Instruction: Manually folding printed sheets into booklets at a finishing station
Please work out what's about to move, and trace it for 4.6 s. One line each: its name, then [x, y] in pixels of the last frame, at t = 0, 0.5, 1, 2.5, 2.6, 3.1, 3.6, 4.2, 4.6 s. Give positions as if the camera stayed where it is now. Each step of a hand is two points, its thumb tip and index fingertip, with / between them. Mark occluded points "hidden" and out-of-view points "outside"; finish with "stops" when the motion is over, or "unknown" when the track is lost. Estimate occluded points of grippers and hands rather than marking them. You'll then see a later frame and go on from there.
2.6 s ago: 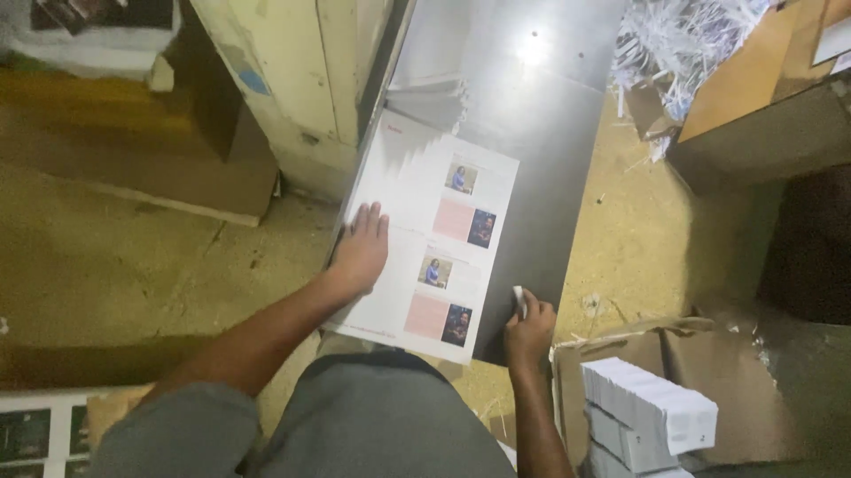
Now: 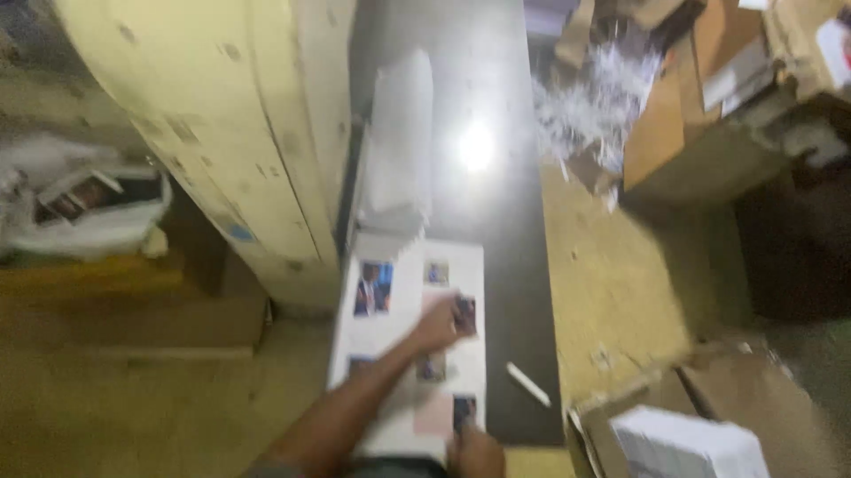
white folding stick: [528, 384] [528, 384] [528, 384] [528, 384] [528, 384] [528, 384] [470, 316] [414, 251] [417, 284]
set of printed sheets: [410, 345] [413, 340] [412, 341] [387, 335] stops
left hand: [476, 333]/[468, 317] [478, 327]/[463, 296] [453, 325]/[456, 283] [376, 342]/[378, 312] [379, 354]/[385, 317] [369, 407]/[379, 327] [363, 394]/[377, 326] [364, 366]/[378, 325] [363, 403]/[378, 324]

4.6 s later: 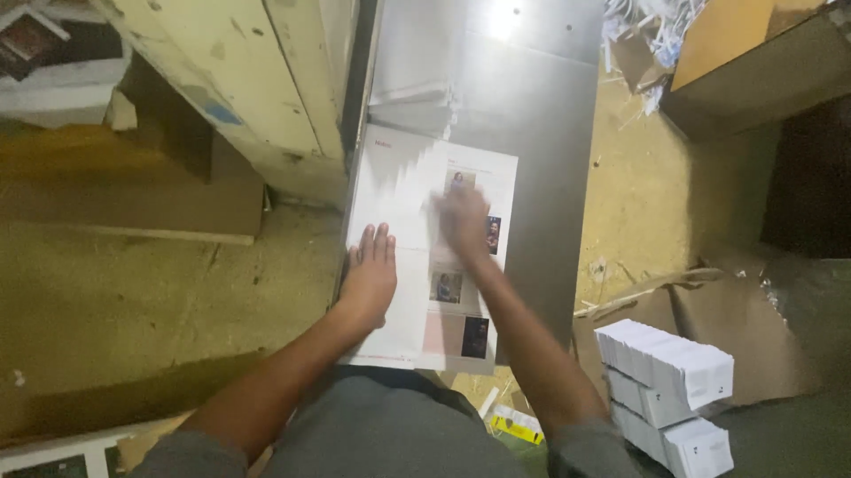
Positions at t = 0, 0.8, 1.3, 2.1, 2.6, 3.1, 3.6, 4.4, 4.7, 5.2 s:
white folding stick: [437, 200] [537, 314] stops
set of printed sheets: [394, 250] [397, 256] [413, 247] [427, 2] hidden hidden hidden hidden hidden hidden
set of printed sheets: [465, 268] [465, 268] [465, 268] [426, 271] [427, 255] [425, 254] stops
left hand: [371, 323]/[390, 243] [370, 321]/[384, 258] [375, 295]/[391, 273] [347, 346]/[375, 320] [492, 260]/[509, 258] [495, 252]/[501, 250] [506, 255]/[495, 216] [499, 248]/[488, 203] [508, 257]/[502, 212] [483, 246]/[502, 214]
right hand: [445, 205]/[443, 210] [487, 309]/[494, 297] [449, 321]/[453, 319] [464, 60]/[466, 56] [489, 361]/[496, 353] [494, 369]/[490, 383] [452, 369]/[458, 377] [459, 373]/[463, 378] [458, 373]/[461, 376] [457, 378]/[466, 381]

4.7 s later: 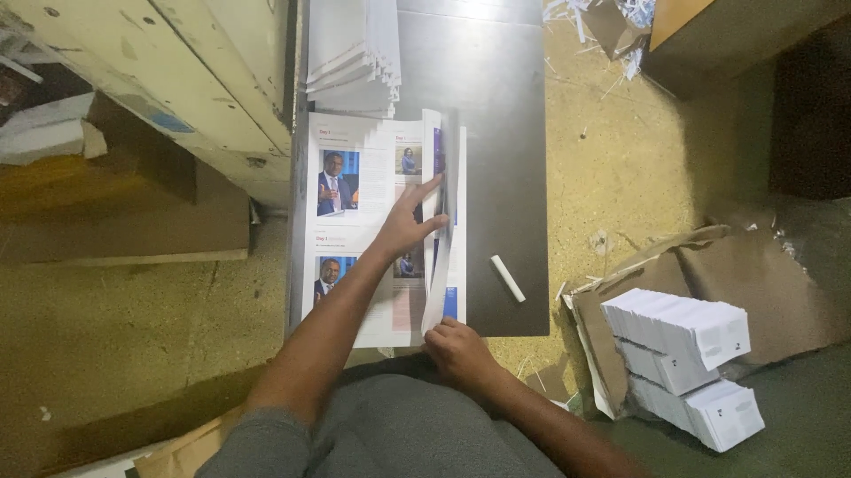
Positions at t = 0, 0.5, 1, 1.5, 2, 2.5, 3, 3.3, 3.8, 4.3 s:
white folding stick: [508, 279] [508, 279] [508, 279] [508, 279] [501, 271] [371, 297] [386, 113] [382, 282] [506, 263] [517, 274]
set of printed sheets: [379, 230] [377, 230] [375, 237] [355, 236] [348, 234] [355, 234] [358, 239] [362, 230] [348, 229] [359, 232]
left hand: [451, 217]/[443, 175] [429, 212]/[444, 178] [373, 226]/[374, 204] [344, 274]/[344, 217] [322, 283]/[336, 219] [330, 260]/[343, 221] [332, 256]/[341, 221] [338, 247]/[343, 219] [335, 302]/[337, 225] [330, 274]/[337, 250]
right hand: [421, 343]/[427, 346] [424, 349]/[434, 351] [403, 247]/[400, 214] [354, 237]/[348, 209] [497, 275]/[501, 257] [363, 295]/[370, 295] [385, 110]/[390, 110] [387, 275]/[392, 275] [497, 267]/[500, 253] [374, 302]/[386, 286]

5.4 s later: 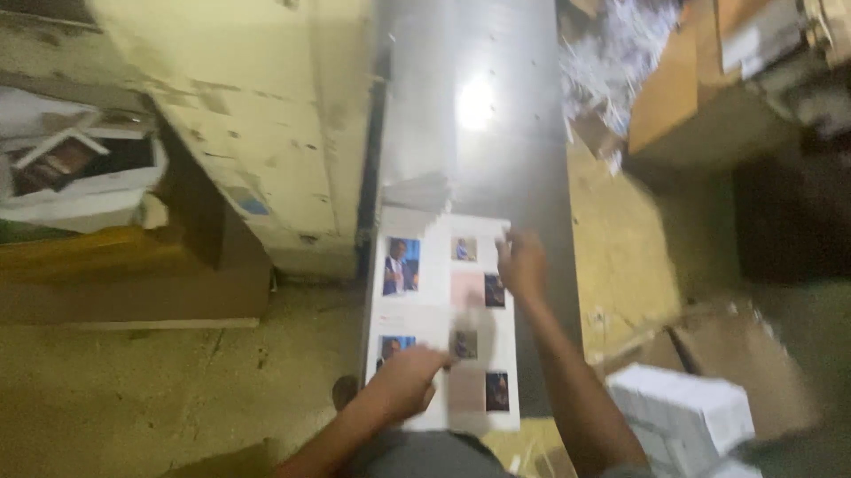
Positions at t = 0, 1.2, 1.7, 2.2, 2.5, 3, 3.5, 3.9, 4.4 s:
set of printed sheets: [443, 319] [445, 312] [451, 312] [452, 313] [451, 314] [447, 317] [418, 317] stops
left hand: [429, 385]/[450, 365] [519, 299]/[495, 269] [512, 298]/[494, 266] [519, 301]/[502, 264] [509, 299]/[500, 260] [461, 310]/[462, 271] [412, 317]/[405, 288] [415, 324]/[413, 295] [419, 307]/[417, 270]
right hand: [499, 240]/[503, 240] [479, 424]/[487, 426] [485, 422]/[494, 425] [481, 430]/[487, 423] [483, 431]/[487, 422] [485, 336]/[479, 311] [421, 323]/[422, 289] [419, 322]/[418, 288] [433, 322]/[433, 285]

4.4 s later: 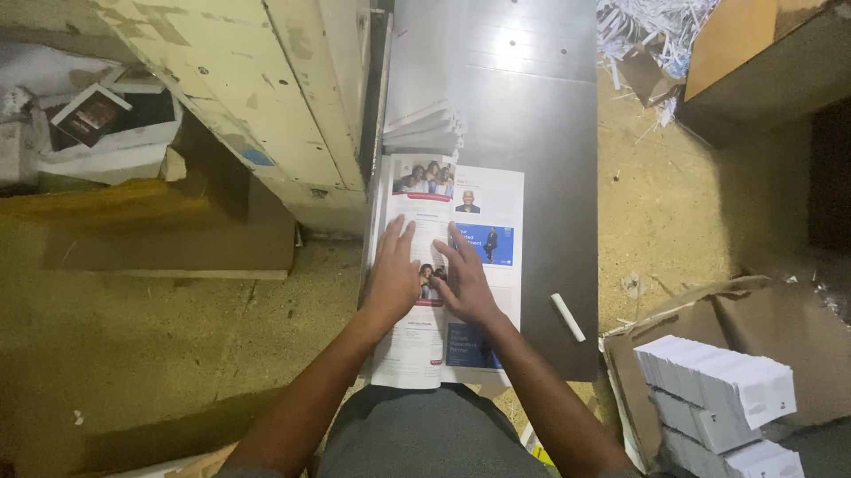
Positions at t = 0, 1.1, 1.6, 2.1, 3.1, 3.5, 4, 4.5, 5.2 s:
set of printed sheets: [414, 270] [445, 272] [446, 270] stops
left hand: [414, 262]/[413, 225] [471, 288]/[478, 271] [518, 275]/[523, 275] [520, 266]/[500, 227] [522, 262]/[501, 226] [522, 263]/[503, 222] [520, 262]/[502, 221] [501, 260]/[489, 221] [467, 244]/[459, 229]
right hand: [431, 278]/[432, 241] [517, 359]/[517, 360] [508, 377]/[514, 401] [483, 379]/[487, 386] [492, 380]/[495, 389] [491, 379]/[492, 386] [494, 379]/[497, 389] [495, 385]/[502, 394] [511, 379]/[520, 390]

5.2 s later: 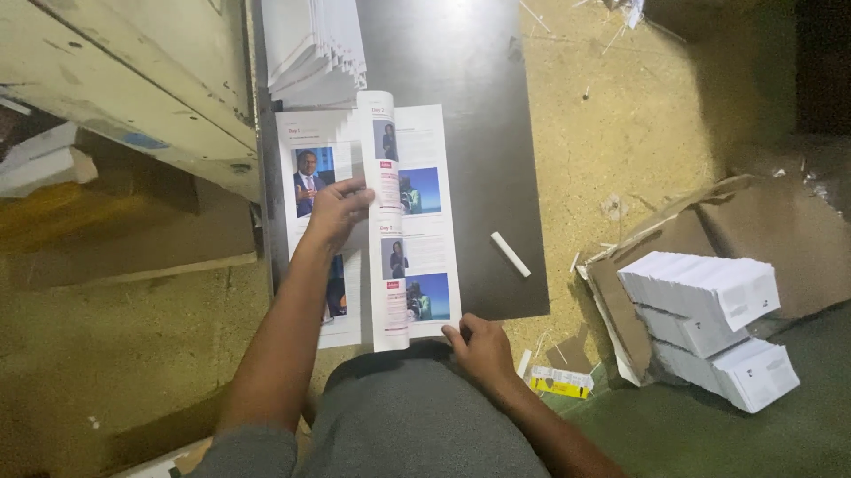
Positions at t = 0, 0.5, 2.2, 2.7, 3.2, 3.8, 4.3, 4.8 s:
left hand: [380, 195]/[373, 180] [407, 199]/[399, 188] [372, 225]/[330, 172] [364, 224]/[333, 185] [335, 210]/[328, 202] [384, 199]/[373, 209] [365, 183]/[377, 201] [364, 190]/[367, 189]
right hand: [446, 327]/[459, 336] [425, 257]/[433, 233] unknown

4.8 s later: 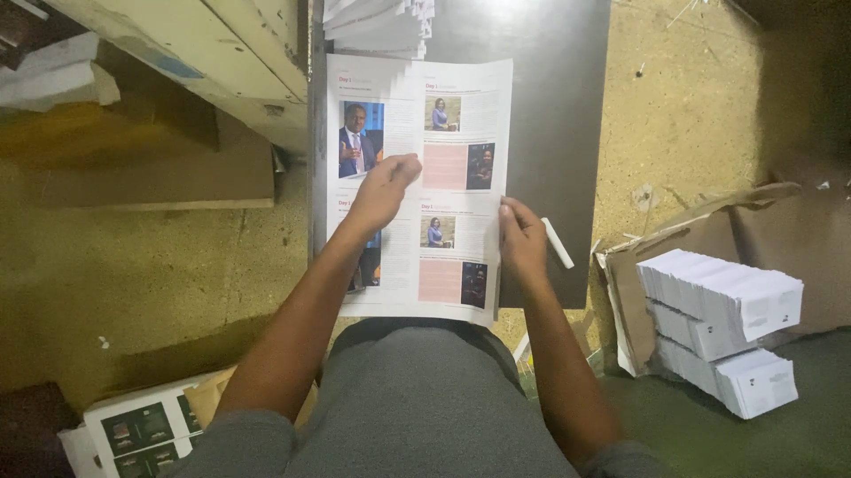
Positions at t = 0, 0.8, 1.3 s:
left hand: [419, 161]/[417, 157] [343, 174]/[328, 154] [335, 179]/[315, 152]
right hand: [500, 207]/[495, 200] [501, 222]/[503, 211] [500, 229]/[502, 217]

